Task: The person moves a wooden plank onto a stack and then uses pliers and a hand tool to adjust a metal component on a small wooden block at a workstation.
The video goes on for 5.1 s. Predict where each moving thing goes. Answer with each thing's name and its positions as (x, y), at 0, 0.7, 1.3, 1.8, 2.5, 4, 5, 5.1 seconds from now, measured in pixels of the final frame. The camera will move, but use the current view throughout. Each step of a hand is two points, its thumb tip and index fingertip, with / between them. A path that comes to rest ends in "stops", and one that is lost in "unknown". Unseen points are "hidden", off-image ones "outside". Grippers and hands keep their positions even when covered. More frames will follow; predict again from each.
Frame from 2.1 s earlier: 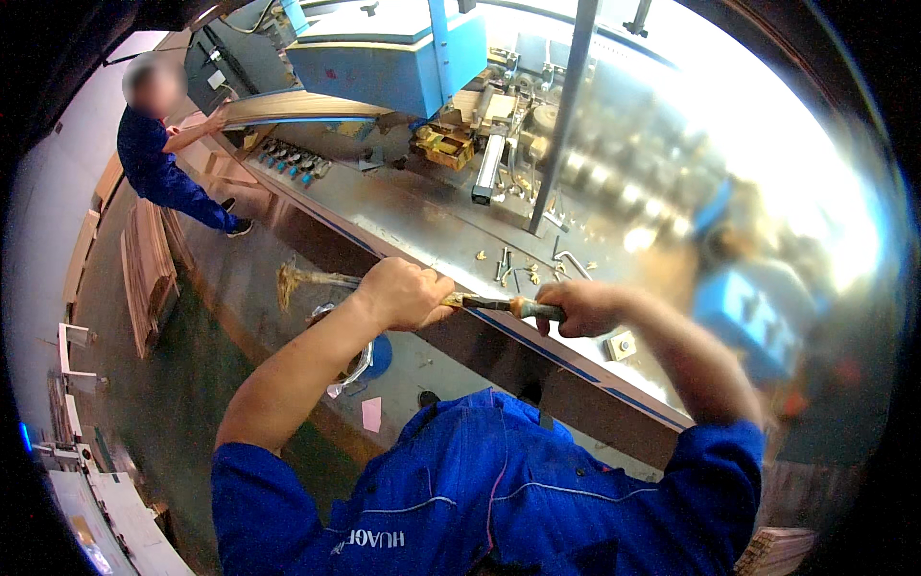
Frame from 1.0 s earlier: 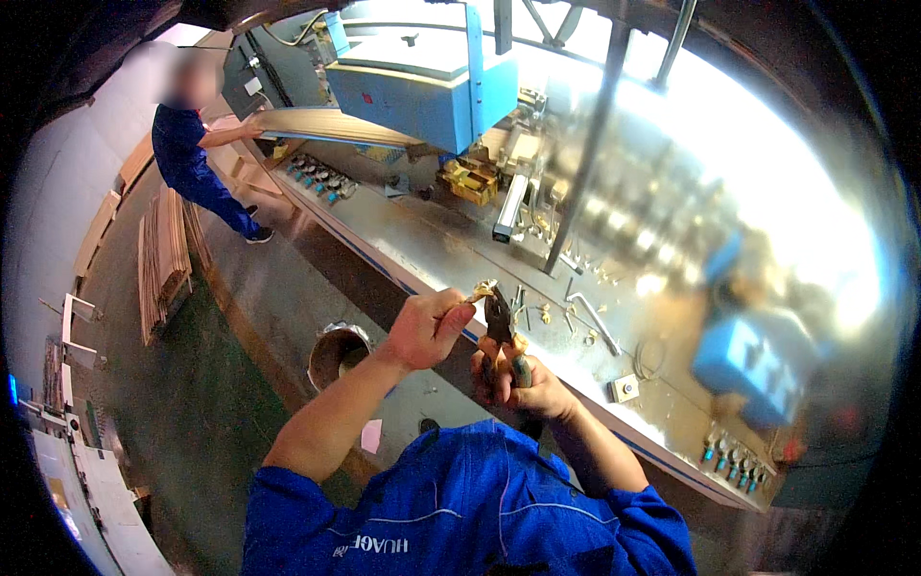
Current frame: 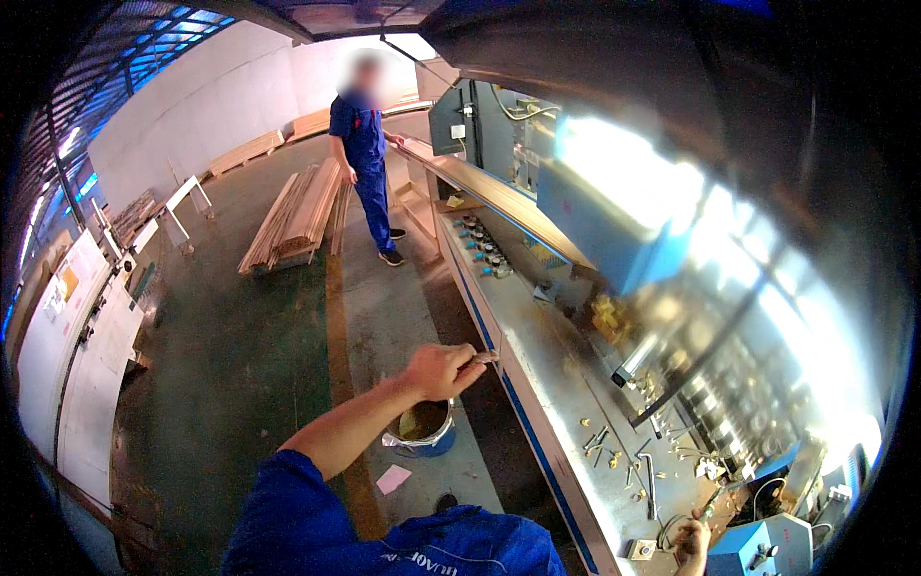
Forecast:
glue-covered flat metal scraper bar: (469, 360) (573, 440) (616, 433) (608, 448) (596, 446) (612, 437) (605, 425) (606, 427)
pliers with green and yellow handles: (699, 520) (589, 498) (632, 501) (631, 502) (619, 500) (620, 490) (622, 478) (624, 479)
left hand: (479, 368)/(464, 364) (580, 471)/(591, 446) (631, 455)/(635, 411) (623, 467)/(623, 435) (599, 458)/(588, 453) (609, 443)/(589, 457) (599, 430)/(597, 427) (599, 431)/(598, 428)
right hand: (688, 524)/(693, 511) (568, 547)/(570, 502) (606, 544)/(619, 508) (611, 541)/(613, 518) (600, 545)/(607, 504) (614, 526)/(616, 490) (616, 515)/(617, 481) (615, 516)/(615, 482)

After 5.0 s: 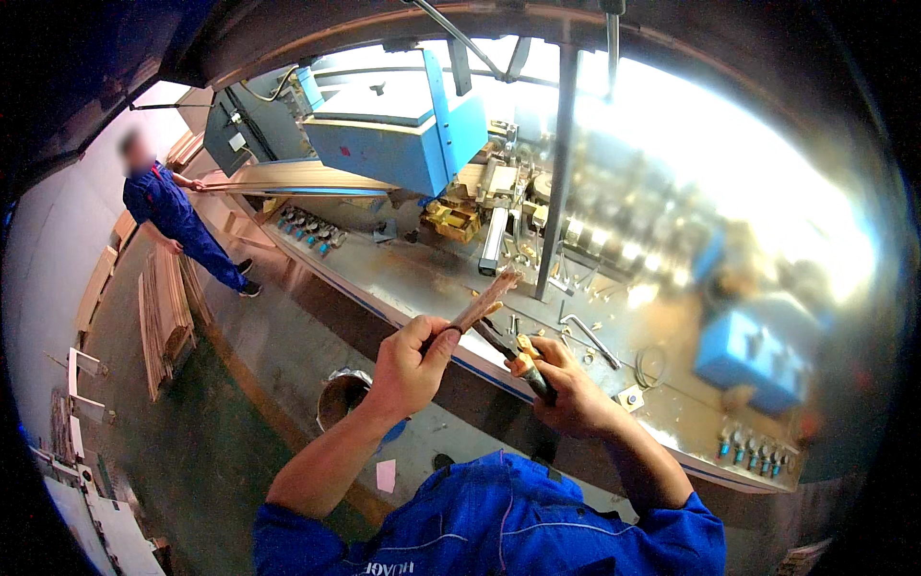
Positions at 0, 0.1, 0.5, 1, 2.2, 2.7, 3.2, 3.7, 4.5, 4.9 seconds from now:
glue-covered flat metal scraper bar: (458, 325) (459, 327) (464, 333) (475, 355) (460, 341) (484, 331) (482, 322) (464, 327) (508, 349) (517, 360)
pliers with green and yellow handles: (520, 361) (520, 363) (524, 369) (534, 379) (531, 380) (527, 364) (519, 363) (516, 369) (555, 389) (559, 388)
left hand: (452, 335)/(451, 332) (453, 335)/(452, 332) (459, 342)/(456, 335) (469, 352)/(478, 378) (467, 349)/(452, 328) (478, 339)/(494, 368) (471, 325)/(493, 353) (466, 338)/(466, 336) (509, 362)/(508, 349) (513, 365)/(520, 384)
right hand: (543, 398)/(515, 369) (541, 401)/(510, 372) (524, 411)/(514, 371) (539, 407)/(520, 380) (542, 411)/(527, 395) (539, 396)/(528, 388) (515, 378)/(513, 371) (525, 414)/(507, 378) (566, 420)/(552, 400) (569, 410)/(555, 391)

